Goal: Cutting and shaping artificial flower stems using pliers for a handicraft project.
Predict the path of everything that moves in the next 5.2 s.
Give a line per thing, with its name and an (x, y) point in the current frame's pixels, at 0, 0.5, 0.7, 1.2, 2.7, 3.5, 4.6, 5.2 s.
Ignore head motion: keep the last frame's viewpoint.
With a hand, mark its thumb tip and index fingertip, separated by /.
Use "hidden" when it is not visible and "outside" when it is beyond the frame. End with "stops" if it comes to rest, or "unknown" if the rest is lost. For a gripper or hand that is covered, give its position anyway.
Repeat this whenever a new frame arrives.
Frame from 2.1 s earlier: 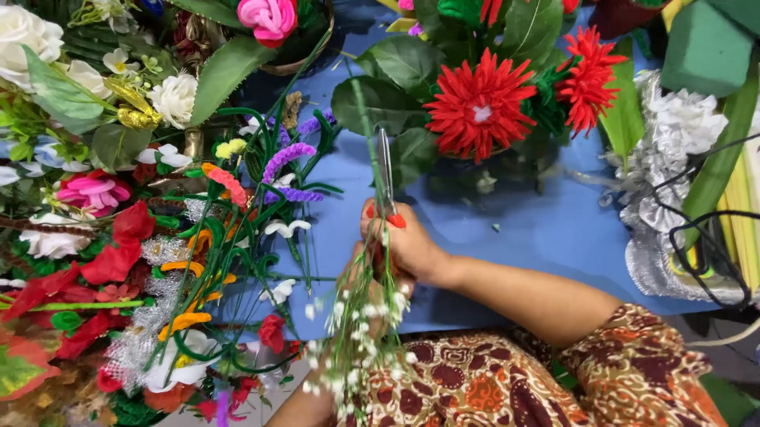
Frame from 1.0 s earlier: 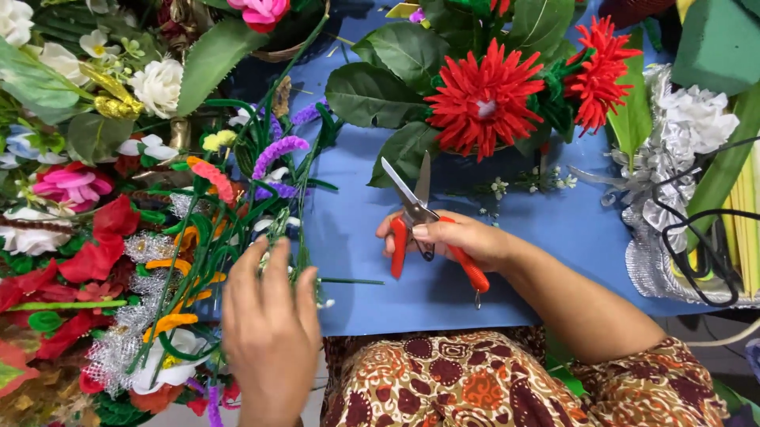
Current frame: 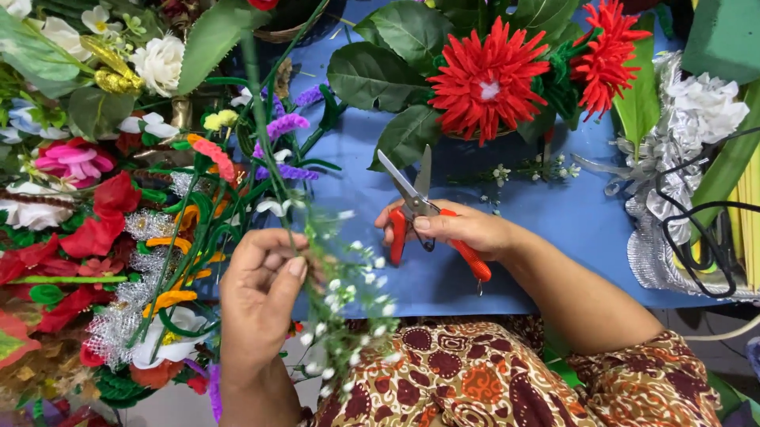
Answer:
red-handled cutting pliers: (423, 213) (439, 192) (439, 193) (442, 195) (423, 215) (413, 221) (440, 215) (425, 217)
white baby's breath flower stem: (315, 243) (336, 192) (337, 199) (351, 206) (334, 219) (370, 242) (342, 194) (256, 194)
left hand: (300, 259)/(305, 238) (320, 203)/(318, 188) (324, 207)/(322, 166) (328, 192)/(330, 167) (339, 199)/(335, 194) (358, 193)/(365, 184) (346, 228)/(373, 199) (340, 201)/(368, 189)
right hand: (415, 219)/(381, 219) (431, 207)/(393, 190) (434, 213)/(394, 195) (445, 210)/(396, 201) (418, 227)/(401, 247) (410, 223)/(404, 255) (444, 232)/(402, 242) (416, 235)/(398, 238)

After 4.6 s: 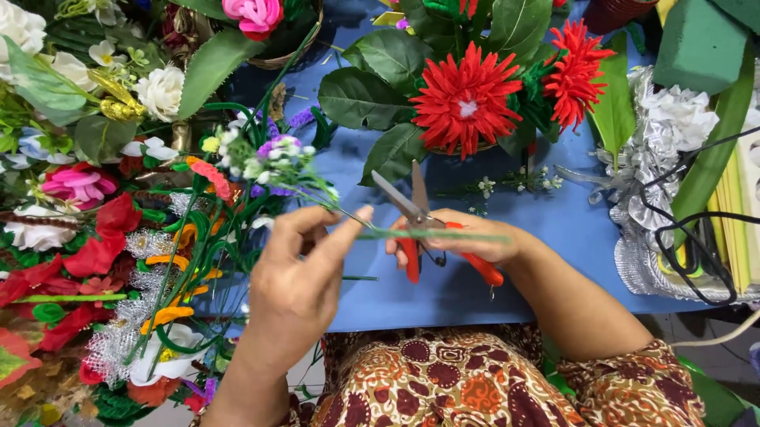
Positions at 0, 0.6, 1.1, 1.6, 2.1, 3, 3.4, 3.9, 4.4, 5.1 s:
red-handled cutting pliers: (425, 227) (414, 229) (418, 219) (413, 229) (408, 240) (409, 236) (410, 236) (405, 244) (405, 264) (407, 248)
white baby's breath flower stem: (321, 208) (246, 210) (253, 210) (260, 212) (258, 220) (254, 217) (266, 218) (292, 212) (274, 228) (242, 219)
left hand: (335, 241)/(360, 212) (332, 216)/(357, 203) (348, 206)/(340, 185) (346, 216)/(324, 220) (333, 220)/(330, 223) (326, 217)/(332, 227) (325, 229)/(336, 240) (350, 243)/(363, 258) (345, 255)/(363, 257) (333, 248)/(349, 249)
right hand: (428, 242)/(392, 253) (405, 247)/(390, 250) (406, 225)/(391, 241) (408, 244)/(383, 246) (405, 257)/(377, 256) (404, 255)/(378, 253) (401, 263)/(372, 236) (398, 278)/(364, 238) (397, 300)/(360, 256) (407, 292)/(364, 226)

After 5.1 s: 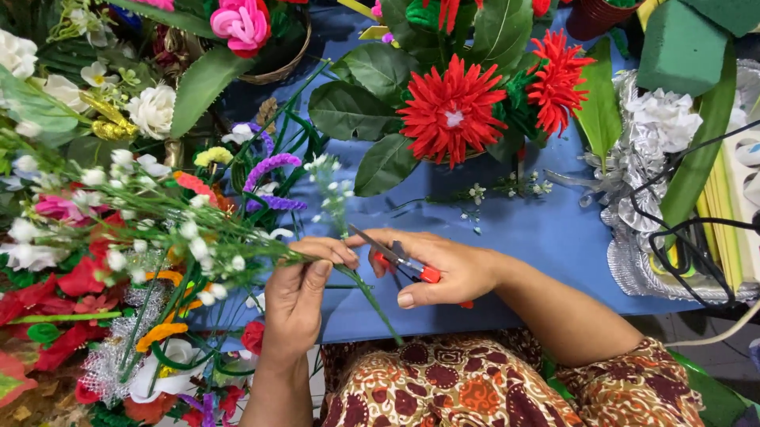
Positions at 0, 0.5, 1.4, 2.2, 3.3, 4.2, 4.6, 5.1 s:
red-handled cutting pliers: (398, 257) (396, 249) (371, 267) (395, 259) (394, 256) (389, 248) (381, 251) (376, 252)
white baby's breath flower stem: (232, 235) (230, 224) (289, 208) (220, 246) (235, 315) (184, 256) (188, 260) (213, 226)
left hand: (323, 261)/(339, 261) (322, 251)/(339, 238) (374, 271)/(362, 231) (275, 286)/(336, 269) (357, 282)/(352, 273) (310, 252)/(331, 246) (318, 252)/(337, 254) (328, 254)/(348, 266)
right hand: (399, 302)/(355, 237) (381, 284)/(368, 243) (381, 316)/(351, 232) (392, 300)/(361, 269) (408, 288)/(369, 272) (381, 280)/(378, 269) (380, 286)/(381, 266) (375, 289)/(378, 263)

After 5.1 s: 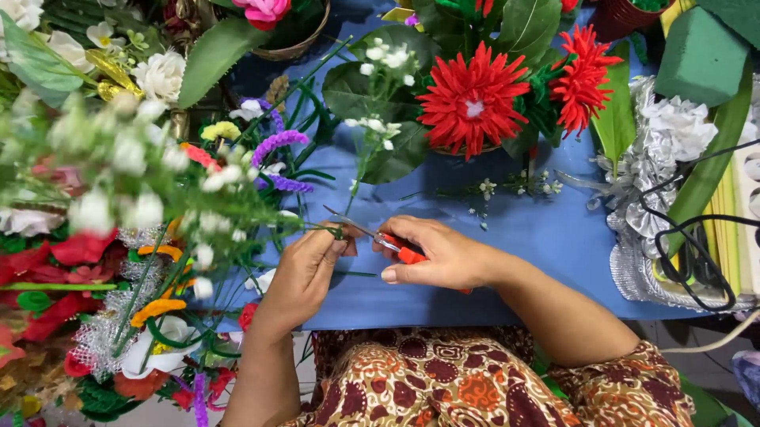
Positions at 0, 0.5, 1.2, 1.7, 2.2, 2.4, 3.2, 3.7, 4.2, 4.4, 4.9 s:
red-handled cutting pliers: (384, 241) (372, 238) (389, 253) (371, 232) (362, 221) (355, 214) (349, 222) (345, 231) (360, 239) (376, 248) (350, 226)
white baby's breath flower stem: (220, 202) (214, 213) (313, 237) (308, 177) (276, 115) (272, 117) (269, 103) (239, 121) (399, 267) (384, 228) (276, 122)
left hand: (335, 239)/(354, 253) (336, 236)/(350, 259) (329, 245)/(336, 239) (325, 237)/(338, 262) (329, 223)/(300, 196) (323, 240)/(289, 225) (316, 220)/(328, 204) (307, 221)/(322, 238) (310, 252)/(323, 237) (301, 252)/(315, 244) (309, 229)/(297, 206)
right hand: (381, 277)/(384, 252) (370, 277)/(373, 253) (369, 265)/(365, 253) (371, 260)/(382, 255) (362, 248)/(372, 241) (351, 240)/(358, 234) (342, 250)/(346, 251) (342, 262)/(348, 266) (350, 258)/(354, 272) (355, 260)/(364, 273) (351, 258)/(353, 255)

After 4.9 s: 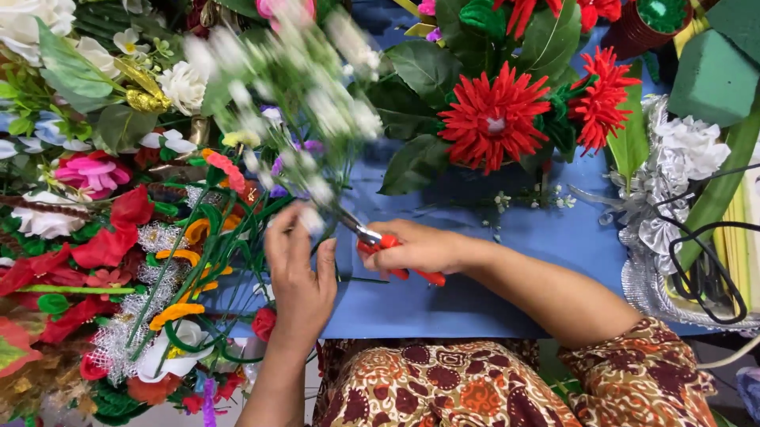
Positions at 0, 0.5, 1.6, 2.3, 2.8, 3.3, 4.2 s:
red-handled cutting pliers: (365, 234) (352, 218) (356, 218) (353, 222) (351, 219) (348, 230) (351, 244)
white baby's breath flower stem: (297, 130) (285, 125) (296, 132) (304, 135) (310, 141) (333, 157) (320, 152)
left hand: (326, 237)/(314, 213) (386, 281)/(335, 233) (305, 222)/(330, 213) (303, 216)/(326, 214) (310, 233)/(319, 220) (311, 242)/(302, 220) (293, 229)/(274, 194)
right hand: (366, 266)/(367, 262) (347, 250)/(352, 247) (350, 249)/(359, 211) (350, 252)/(358, 215) (359, 246)/(365, 214) (362, 241)/(362, 210) (367, 263)/(365, 228)

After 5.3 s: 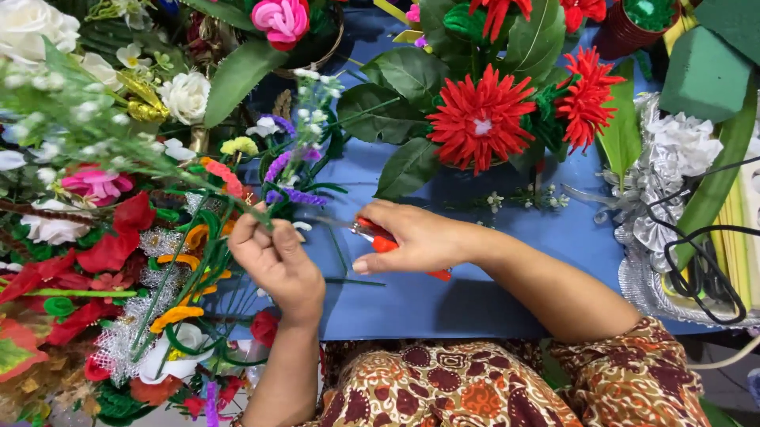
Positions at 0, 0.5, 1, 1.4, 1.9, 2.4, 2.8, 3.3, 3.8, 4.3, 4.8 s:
red-handled cutting pliers: (362, 231) (344, 229) (354, 237) (353, 259) (352, 258) (354, 240) (346, 238) (351, 237) (359, 242) (358, 237) (357, 236)
white baby's breath flower stem: (172, 170) (224, 146) (181, 188) (180, 192) (184, 188) (182, 183) (205, 163) (235, 157) (260, 151) (267, 155) (277, 150)
left hand: (279, 228)/(257, 212) (296, 230)/(291, 213) (284, 239)/(273, 223) (331, 270)/(271, 214) (351, 241)/(281, 212) (267, 245)/(268, 229) (304, 244)/(309, 228) (321, 244)/(327, 236) (328, 252)/(336, 233) (328, 245)/(341, 239) (324, 241)/(343, 247)
right hand: (356, 268)/(367, 238) (335, 258)/(339, 242) (349, 273)/(340, 235) (346, 295)/(338, 239) (363, 297)/(340, 240) (354, 275)/(352, 257) (350, 275)/(351, 261) (362, 270)/(347, 257) (368, 275)/(365, 264) (360, 268)/(365, 273) (368, 270)/(372, 273)

